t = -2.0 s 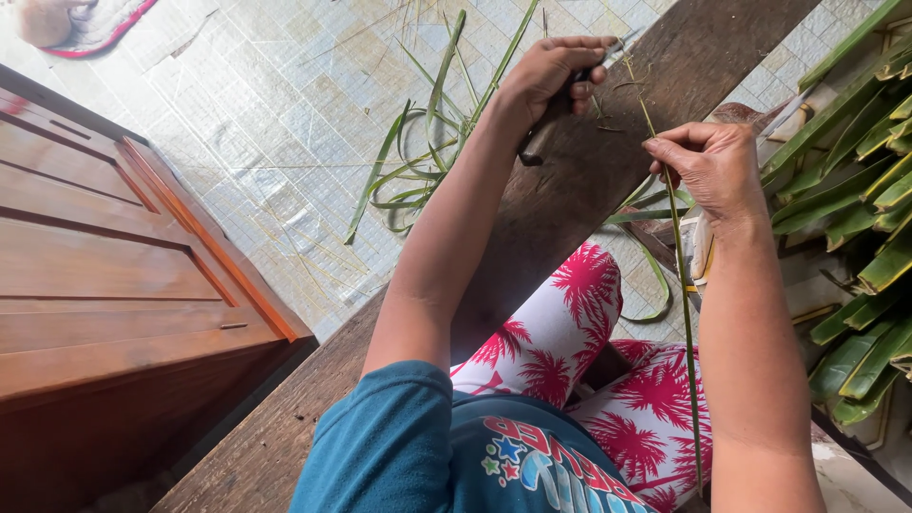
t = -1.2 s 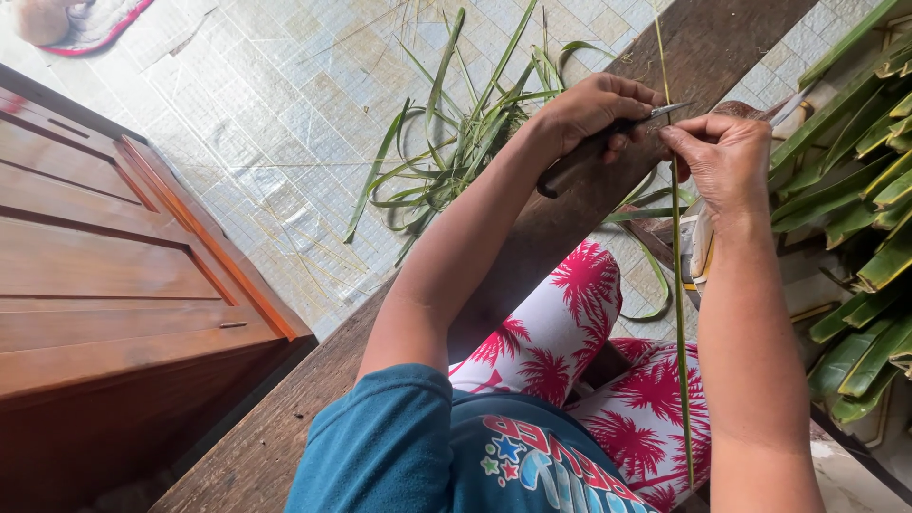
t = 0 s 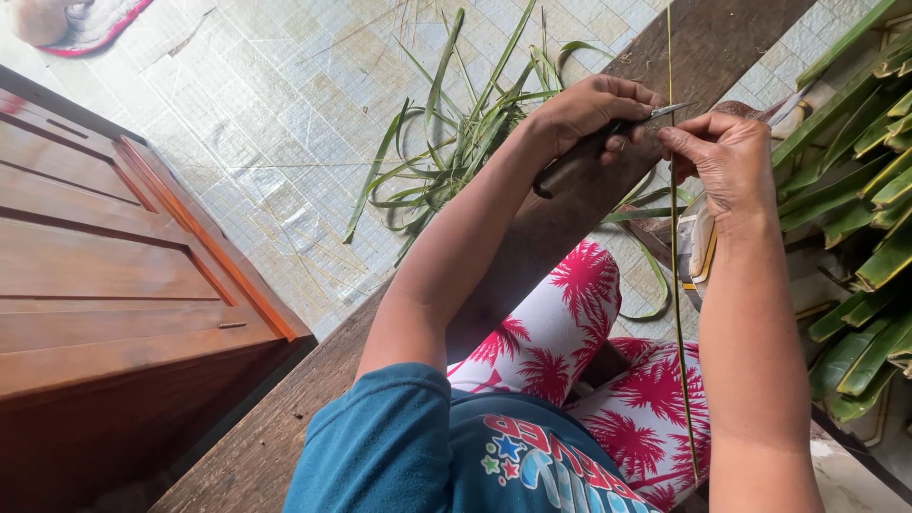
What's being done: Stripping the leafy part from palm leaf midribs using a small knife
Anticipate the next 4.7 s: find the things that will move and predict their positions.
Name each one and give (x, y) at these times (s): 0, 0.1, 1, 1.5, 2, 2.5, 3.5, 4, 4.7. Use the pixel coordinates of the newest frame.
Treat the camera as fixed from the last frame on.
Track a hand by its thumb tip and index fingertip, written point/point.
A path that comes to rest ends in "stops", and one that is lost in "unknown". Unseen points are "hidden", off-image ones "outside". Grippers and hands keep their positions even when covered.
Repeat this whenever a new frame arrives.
small wooden-handled knife: (607, 134) (606, 133) (566, 95) (611, 135) (611, 137) (597, 122) (609, 132) (579, 99) (605, 137)
thin palm leaf midrib: (674, 239) (674, 240) (673, 272) (675, 240) (675, 240) (674, 238) (672, 240) (672, 255) (673, 235)
left hand: (648, 110)/(657, 107) (646, 109)/(656, 107) (597, 56)/(612, 53) (651, 105)/(668, 97) (652, 114)/(665, 109) (640, 93)/(653, 91) (648, 110)/(659, 104) (617, 61)/(628, 59) (649, 108)/(659, 102)
right hand: (663, 134)/(672, 134) (662, 135)/(670, 135) (641, 169)/(644, 165) (669, 131)/(680, 132) (664, 131)/(672, 136) (657, 141)/(664, 138) (659, 138)/(669, 135) (645, 158)/(654, 154) (658, 135)/(665, 131)

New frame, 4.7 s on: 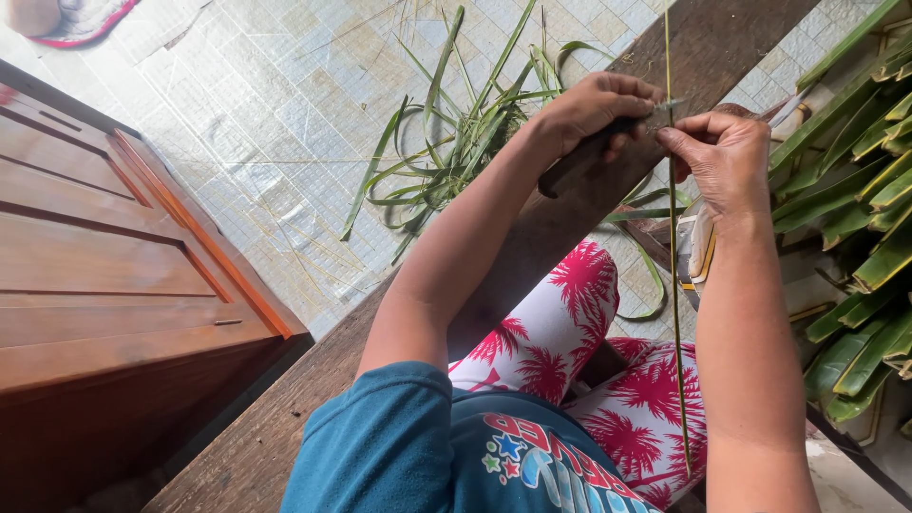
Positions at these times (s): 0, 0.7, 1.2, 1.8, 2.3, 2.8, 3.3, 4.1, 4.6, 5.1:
small wooden-handled knife: (607, 135) (618, 141) (582, 115) (613, 138) (580, 96) (627, 148) (632, 153) (619, 148) (588, 119) (602, 159)
thin palm leaf midrib: (674, 235) (672, 229) (671, 251) (670, 229) (676, 253) (672, 233) (671, 239) (671, 240) (670, 281) (656, 253)
left hand: (651, 107)/(661, 101) (657, 119)/(666, 117) (624, 74)/(634, 72) (650, 117)/(660, 115) (612, 49)/(623, 45) (663, 120)/(668, 117) (659, 120)/(664, 124) (652, 124)/(659, 122) (608, 81)/(619, 71) (628, 133)/(640, 127)
right hand: (660, 135)/(667, 130) (666, 131)/(672, 135) (645, 149)/(653, 147) (659, 135)/(666, 138) (650, 149)/(658, 148) (678, 136)/(688, 136) (668, 143)/(677, 140) (668, 145)/(676, 147) (655, 151)/(661, 156) (639, 150)/(652, 152)

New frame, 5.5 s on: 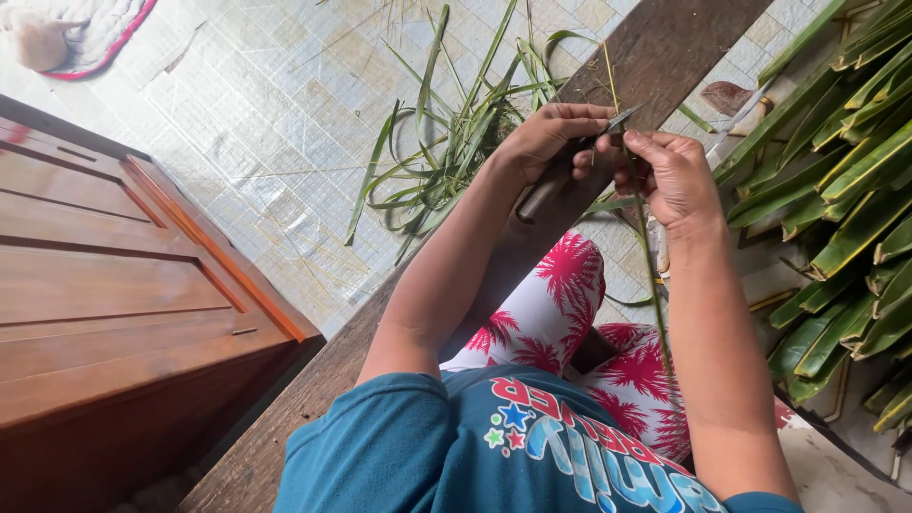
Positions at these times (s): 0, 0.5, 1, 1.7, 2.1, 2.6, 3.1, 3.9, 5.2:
small wooden-handled knife: (573, 151) (584, 161) (586, 165) (553, 117) (593, 165) (591, 162) (594, 166) (586, 157) (573, 134)
thin palm leaf midrib: (641, 221) (656, 208) (659, 213) (660, 219) (661, 197) (659, 198) (656, 190) (659, 196) (665, 192)
left hand: (599, 124)/(615, 113) (614, 141)/(622, 138) (621, 142)/(633, 136) (573, 73)/(587, 59) (624, 140)/(637, 131) (621, 138)/(635, 131) (626, 142)/(639, 132) (618, 131)/(628, 126) (603, 96)/(616, 84)
right hand: (632, 136)/(631, 144) (641, 156)/(641, 160) (642, 161)/(641, 159) (641, 166)/(638, 165) (658, 151)/(652, 159) (653, 153)/(646, 162) (656, 152)/(648, 162) (650, 155)/(644, 164) (657, 153)/(640, 162)

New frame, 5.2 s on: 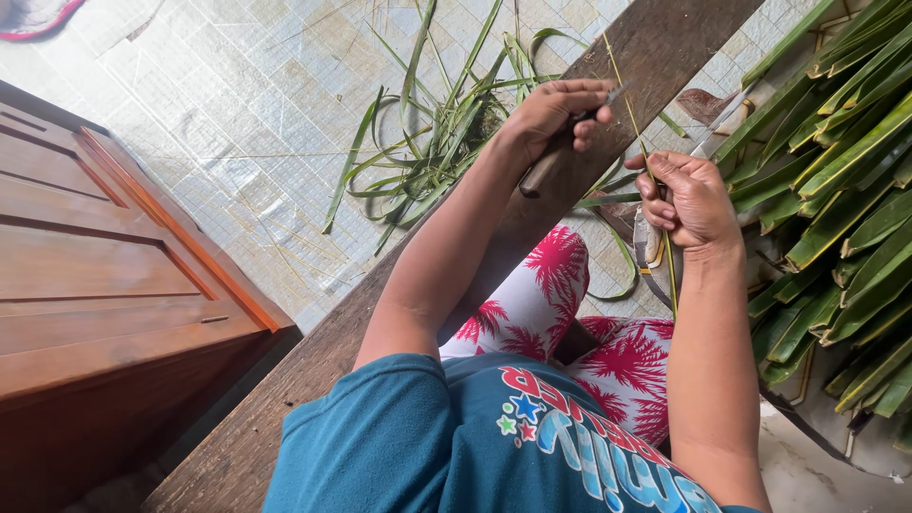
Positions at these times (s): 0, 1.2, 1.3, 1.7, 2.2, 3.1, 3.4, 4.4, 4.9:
small wooden-handled knife: (567, 131) (582, 154) (575, 145) (584, 158) (575, 134) (574, 144) (562, 132) (589, 165) (589, 158)
left hand: (599, 95)/(612, 83) (620, 126)/(634, 117) (612, 111)/(627, 105) (623, 134)/(637, 125) (604, 95)/(614, 83) (612, 109)/(631, 106) (591, 79)/(612, 72) (623, 145)/(634, 140) (622, 136)/(630, 134)

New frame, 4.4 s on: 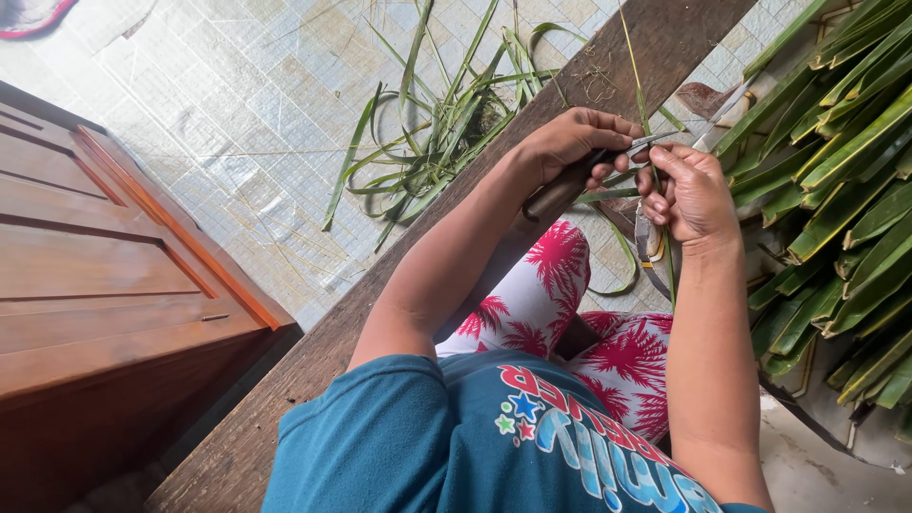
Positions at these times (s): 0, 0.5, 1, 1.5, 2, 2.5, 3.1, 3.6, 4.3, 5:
thin palm leaf midrib: (657, 178) (656, 178) (652, 178) (653, 179) (650, 188) (635, 182) (639, 175) (633, 155) (650, 227) (655, 210)
left hand: (625, 141)/(636, 136) (624, 131)/(632, 129) (621, 121)/(629, 121) (621, 131)/(632, 125) (621, 132)/(632, 124) (616, 123)/(626, 118) (610, 117)/(623, 113) (608, 121)/(619, 116) (619, 137)/(631, 134) (618, 132)/(632, 127)
right hand: (657, 147)/(643, 151) (654, 148)/(641, 156) (648, 152)/(640, 160) (653, 147)/(640, 144) (649, 142)/(644, 151) (633, 150)/(628, 157) (636, 150)/(631, 158) (637, 156)/(635, 162) (643, 155)/(637, 162) (648, 160)/(640, 163)

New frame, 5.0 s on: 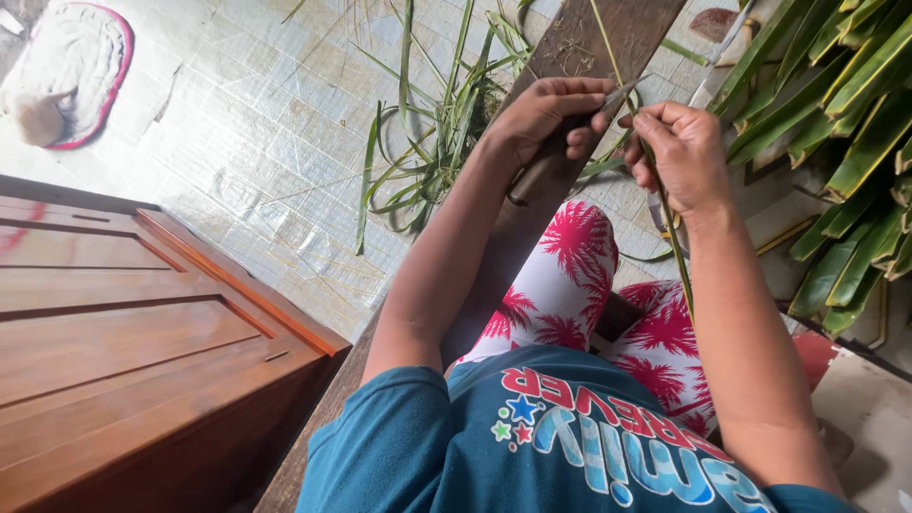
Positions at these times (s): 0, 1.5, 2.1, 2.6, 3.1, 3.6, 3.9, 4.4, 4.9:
small wooden-handled knife: (569, 131) (537, 103) (563, 128) (533, 103) (564, 130) (539, 111) (540, 118) (562, 130) (525, 93)
thin palm leaf midrib: (654, 171) (637, 158) (636, 159) (632, 152) (621, 122) (615, 125) (630, 126) (643, 158) (638, 162)
left hand: (597, 98)/(613, 88) (558, 52)/(570, 38) (597, 98)/(610, 87) (558, 50)/(573, 39) (597, 100)/(605, 95) (564, 67)/(576, 59) (569, 67)/(585, 58) (597, 100)/(607, 91) (526, 37)/(539, 16)
right hand: (634, 120)/(626, 126) (625, 125)/(615, 129) (617, 121)/(620, 112) (616, 126)/(615, 120) (613, 123)/(617, 115) (609, 135)/(610, 120) (619, 120)/(621, 111) (624, 120)/(623, 112) (617, 129)/(609, 122)

